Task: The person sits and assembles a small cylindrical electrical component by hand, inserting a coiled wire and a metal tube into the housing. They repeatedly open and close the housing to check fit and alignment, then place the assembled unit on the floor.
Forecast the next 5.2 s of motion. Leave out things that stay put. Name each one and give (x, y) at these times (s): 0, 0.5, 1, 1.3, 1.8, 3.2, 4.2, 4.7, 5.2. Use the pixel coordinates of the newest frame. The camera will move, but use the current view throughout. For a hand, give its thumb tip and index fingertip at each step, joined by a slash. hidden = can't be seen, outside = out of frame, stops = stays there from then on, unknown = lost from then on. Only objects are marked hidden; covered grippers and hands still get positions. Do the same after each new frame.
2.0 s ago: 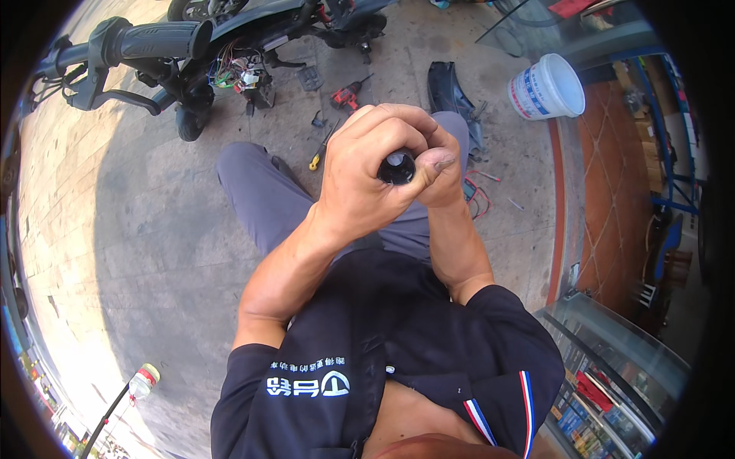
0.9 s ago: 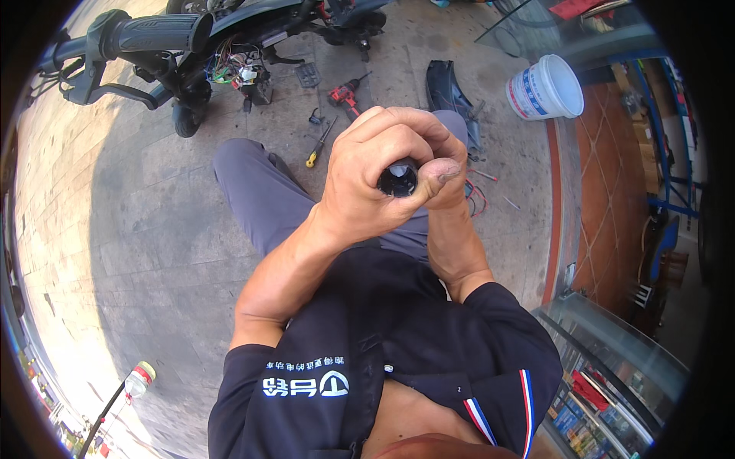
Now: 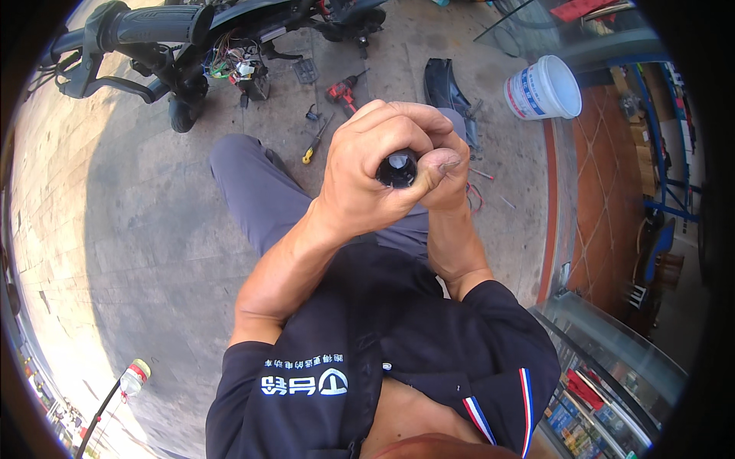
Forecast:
black cylindrical housing: (397, 168) (399, 159) (408, 167) (406, 163) (422, 193) (404, 149) (411, 165) (403, 158) (394, 153)
left hand: (448, 163)/(428, 153) (449, 161)/(430, 151) (463, 173)/(438, 158) (457, 165)/(431, 152) (472, 200)/(445, 180) (451, 133)/(424, 128) (460, 158)/(437, 150) (446, 148)/(425, 140) (443, 143)/(418, 138)
right hand: (405, 158)/(398, 137) (403, 153)/(402, 146) (404, 163)/(402, 149) (407, 165)/(398, 152) (408, 195)/(409, 171) (418, 134)/(393, 123) (412, 159)/(397, 143) (411, 150)/(389, 138) (393, 140)/(385, 131)

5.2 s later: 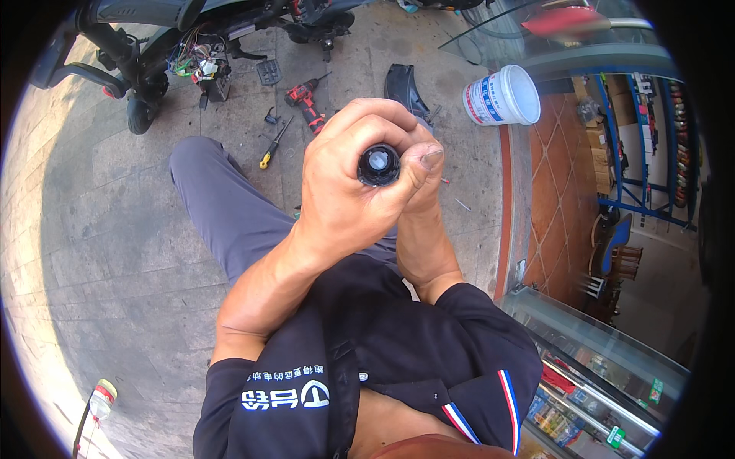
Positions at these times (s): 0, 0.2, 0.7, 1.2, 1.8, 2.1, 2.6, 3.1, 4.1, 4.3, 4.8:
black cylindrical housing: (379, 164) (376, 163) (382, 173) (398, 188) (386, 174) (382, 163) (375, 135) (378, 169) (368, 167) (363, 164) (380, 172)
left hand: (432, 157)/(408, 151) (431, 157)/(404, 150) (437, 169)/(416, 161) (442, 189)/(422, 173) (431, 172)/(412, 157) (423, 165)/(411, 150) (409, 141)/(394, 119) (426, 158)/(412, 149) (412, 155)/(401, 150) (404, 150)/(392, 145) (421, 171)/(410, 154)
right hand: (377, 150)/(368, 141) (372, 153)/(366, 145) (379, 166)/(373, 152) (392, 199)/(382, 170) (394, 173)/(372, 147) (398, 167)/(375, 139) (369, 143)/(376, 138) (392, 160)/(372, 131) (389, 165)/(358, 134) (395, 162)/(348, 128) (393, 167)/(365, 133)

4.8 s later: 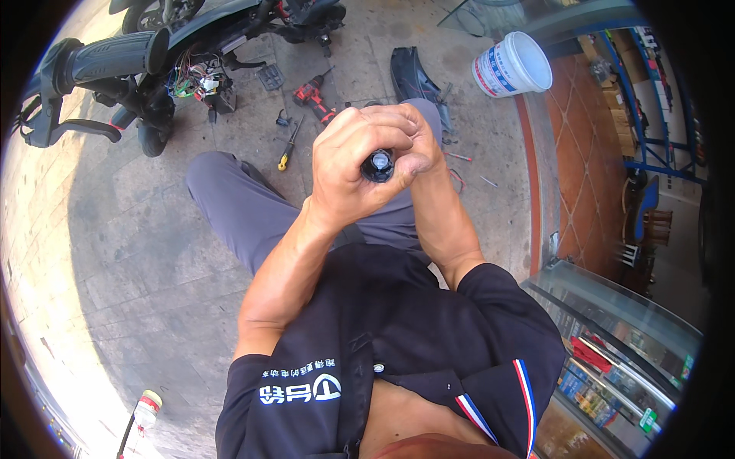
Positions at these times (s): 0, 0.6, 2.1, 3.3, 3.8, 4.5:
black cylindrical housing: (378, 165) (368, 166) (361, 172) (361, 178) (369, 190) (364, 182)
left hand: (419, 158)/(405, 142) (411, 164)/(399, 147) (395, 155)/(377, 153) (393, 164)/(381, 162) (403, 183)/(390, 172) (392, 165)/(378, 164)
right hand: (391, 158)/(359, 127) (372, 158)/(359, 133) (376, 171)/(369, 153) (368, 177)/(372, 161) (372, 171)/(383, 169) (367, 178)/(366, 161)

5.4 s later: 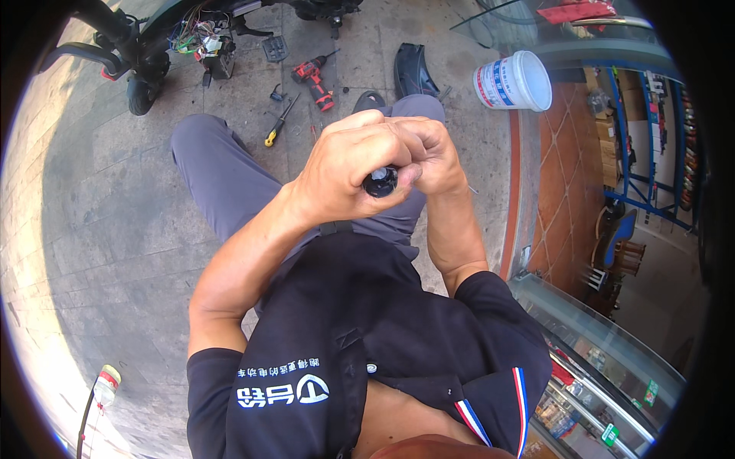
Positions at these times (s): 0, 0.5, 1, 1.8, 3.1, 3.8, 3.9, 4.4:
black cylindrical housing: (380, 180) (379, 178) (387, 187) (373, 177) (321, 108) (331, 90) (320, 81) (320, 72)
left hand: (407, 177)/(398, 171) (406, 174)/(396, 172) (412, 184)/(401, 181) (398, 170)/(391, 168) (367, 86)/(369, 108) (304, 28)/(325, 67) (282, 20)/(308, 53) (297, 5)/(308, 40)
right hand: (377, 171)/(388, 164) (379, 171)/(390, 165) (387, 175)/(397, 171) (371, 163)/(375, 159) (361, 119)/(372, 123) (354, 105)/(365, 95) (348, 94)/(354, 82) (348, 83)/(349, 64)

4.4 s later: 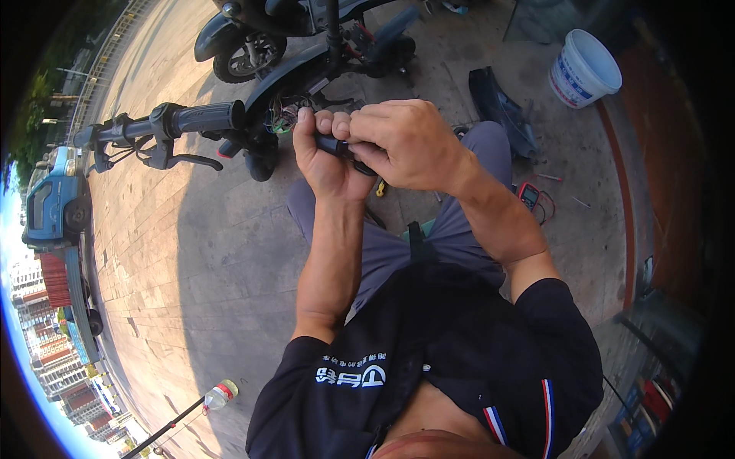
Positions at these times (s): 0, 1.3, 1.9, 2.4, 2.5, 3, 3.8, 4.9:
black cylindrical housing: (334, 147) (349, 152) (372, 159) (381, 172) (378, 167) (371, 139) (335, 155) (397, 193)
left hand: (302, 110)/(317, 130) (357, 124)/(370, 137) (391, 132)/(387, 141) (408, 151)/(397, 157) (403, 147)/(396, 151) (372, 130)/(370, 136) (342, 138)/(351, 146) (439, 183)/(423, 181)
right hand: (356, 147)/(352, 134) (382, 150)/(379, 147) (386, 153)/(392, 152) (393, 161)/(402, 162) (394, 158)/(399, 158) (408, 139)/(386, 126) (376, 157)/(358, 144) (414, 194)/(403, 176)

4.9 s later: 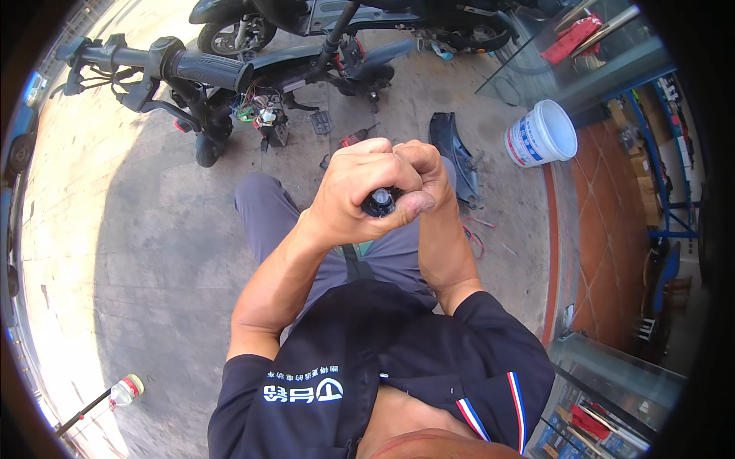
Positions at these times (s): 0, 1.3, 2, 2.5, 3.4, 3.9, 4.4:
black cylindrical housing: (380, 201) (341, 174) (343, 176) (301, 174) (288, 172) (315, 194) (301, 204)
left hand: (425, 199)/(412, 194) (387, 160)/(372, 159) (314, 217)/(299, 184) (345, 348)/(367, 346) (327, 360)/(340, 356) (264, 306)/(282, 317) (291, 336)/(311, 338)
right hand: (395, 205)/(386, 187) (360, 174)/(365, 173) (348, 193)/(337, 166) (310, 185)/(297, 178) (296, 176)/(288, 179) (322, 197)/(318, 201) (307, 210)/(304, 201)

